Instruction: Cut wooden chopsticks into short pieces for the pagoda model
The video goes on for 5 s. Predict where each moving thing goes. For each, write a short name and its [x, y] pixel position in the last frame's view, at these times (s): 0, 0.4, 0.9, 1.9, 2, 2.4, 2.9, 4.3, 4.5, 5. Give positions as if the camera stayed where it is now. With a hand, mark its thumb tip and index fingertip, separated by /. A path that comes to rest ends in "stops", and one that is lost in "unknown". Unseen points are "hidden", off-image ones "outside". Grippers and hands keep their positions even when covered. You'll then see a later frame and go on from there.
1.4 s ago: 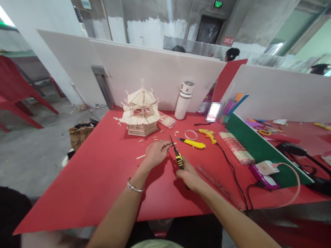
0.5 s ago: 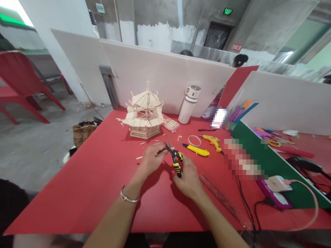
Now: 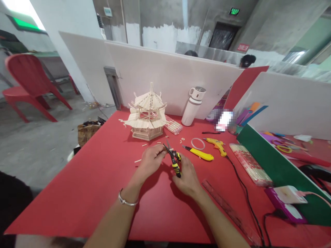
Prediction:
yellow and black cutting pliers: [175, 161] [172, 160] [172, 159] [178, 158] [178, 158] [175, 158] [177, 163] [181, 171] stops
long wooden chopstick: [153, 155] [152, 155] [153, 154] [157, 157] [155, 156] [152, 158] [152, 159] [161, 167] [162, 168] [163, 170]
left hand: [164, 152]/[161, 158] [164, 149]/[165, 153] [165, 149]/[165, 156] [170, 151]/[171, 156] [168, 151]/[169, 155] [164, 152]/[165, 156] [168, 153]/[169, 156] [176, 152]/[173, 155] [174, 151]/[171, 156] [175, 151]/[171, 158]
right hand: [176, 174]/[175, 155] [174, 173]/[173, 156] [174, 172]/[173, 159] [179, 170]/[178, 159] [179, 171]/[177, 159] [177, 169]/[179, 156] [175, 171]/[182, 161] [177, 152]/[175, 154] [174, 153]/[173, 151] [172, 157]/[170, 153]

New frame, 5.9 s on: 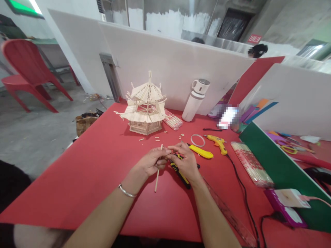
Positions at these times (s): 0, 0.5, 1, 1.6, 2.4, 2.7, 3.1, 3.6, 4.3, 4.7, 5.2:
right hand: [168, 153]/[167, 149] [169, 153]/[168, 149] [168, 153]/[167, 149] [175, 148]/[170, 147] [173, 149]/[171, 150] [170, 149]/[169, 151] [171, 150]/[170, 145] [169, 151]/[168, 147] stops

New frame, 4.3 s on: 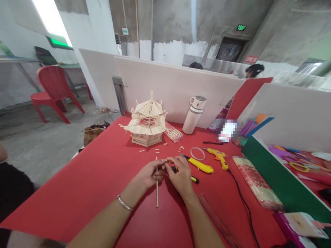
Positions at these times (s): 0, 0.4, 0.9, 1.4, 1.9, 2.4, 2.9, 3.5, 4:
yellow and black cutting pliers: [177, 174] [177, 174] [177, 174] [177, 174] [177, 174] [177, 174] [169, 175] [179, 171] [201, 165]
long wooden chopstick: [157, 183] [156, 182] [155, 181] [155, 179] [150, 170] [155, 174] [153, 166] [154, 155] [148, 155]
clear plastic ruler: [219, 222] [219, 222] [219, 222] [219, 222] [215, 207] [213, 201] [228, 201] stops
short chopstick piece: [167, 162] [165, 162] [166, 163] [174, 158] [172, 153] hidden hidden hidden hidden
left hand: [166, 162]/[163, 165] [166, 163]/[162, 166] [166, 162]/[162, 166] [156, 155]/[163, 157] [155, 151]/[153, 152] [161, 155]/[161, 156] [161, 153]/[158, 153] [160, 152]/[157, 149] [151, 159]/[149, 159]
right hand: [168, 163]/[166, 160] [167, 164]/[165, 161] [166, 164]/[165, 161] [175, 159]/[174, 157] [175, 153]/[175, 144] [219, 205]/[221, 200] [173, 183]/[181, 168] [177, 182]/[183, 173] [210, 164]/[187, 163]

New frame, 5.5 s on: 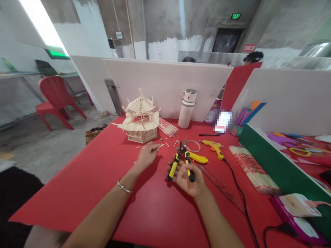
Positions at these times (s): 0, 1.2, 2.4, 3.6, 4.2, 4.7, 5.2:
yellow and black cutting pliers: [182, 159] [169, 164] [165, 169] stops
long wooden chopstick: [155, 149] [150, 152] [148, 161] [151, 166] stops
short chopstick piece: hidden hidden [170, 151] [159, 144] stops
left hand: [158, 148]/[162, 148] [158, 149]/[159, 155] [155, 146]/[154, 147] [157, 149]/[158, 147] stops
right hand: [184, 166]/[180, 163] [172, 184]/[170, 157] [170, 153]/[169, 150] [158, 145]/[159, 144] [157, 145]/[159, 144] stops

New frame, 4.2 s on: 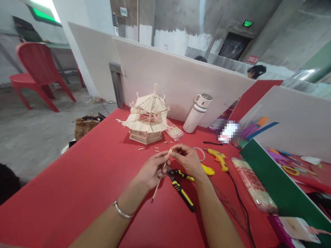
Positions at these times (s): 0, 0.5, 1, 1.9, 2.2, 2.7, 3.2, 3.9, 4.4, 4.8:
long wooden chopstick: [161, 175] [161, 175] [162, 174] [163, 175] [162, 174] [162, 172] [163, 168] [170, 164] [171, 163] [169, 160]
short chopstick piece: [171, 151] [171, 151] [172, 152] [174, 153] [173, 152] [171, 153] [173, 154] [177, 160] [177, 159] [177, 155]
left hand: [170, 156]/[169, 154] [170, 157]/[170, 153] [171, 157]/[171, 155] [172, 159]/[173, 156] [172, 157]/[172, 157] [172, 155]/[171, 158] [173, 157]/[173, 157] [178, 161]/[177, 167] [177, 161]/[178, 163] [176, 157]/[175, 159]
right hand: [170, 153]/[171, 151] [171, 153]/[170, 148] [172, 154]/[170, 149] [173, 154]/[176, 156] [173, 153]/[174, 154] [172, 153]/[173, 154] [174, 154]/[173, 152] [177, 161]/[176, 159] [178, 160]/[176, 158] [180, 155]/[178, 153]

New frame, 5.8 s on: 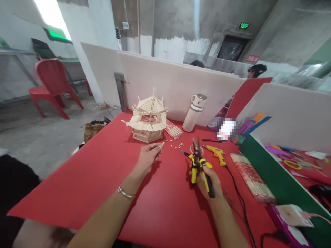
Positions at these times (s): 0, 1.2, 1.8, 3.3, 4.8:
yellow and black cutting pliers: [199, 165] [179, 165] stops
long wooden chopstick: [159, 146] [160, 151] [163, 153] [163, 156] [163, 157]
left hand: [165, 144]/[163, 147] [169, 151]/[168, 156] [170, 154]/[170, 158] [172, 154]/[172, 154] [171, 154]/[171, 159]
right hand: [201, 166]/[191, 162] [180, 182]/[180, 155] [181, 182]/[181, 154] [182, 179]/[179, 155] [181, 177]/[180, 156]

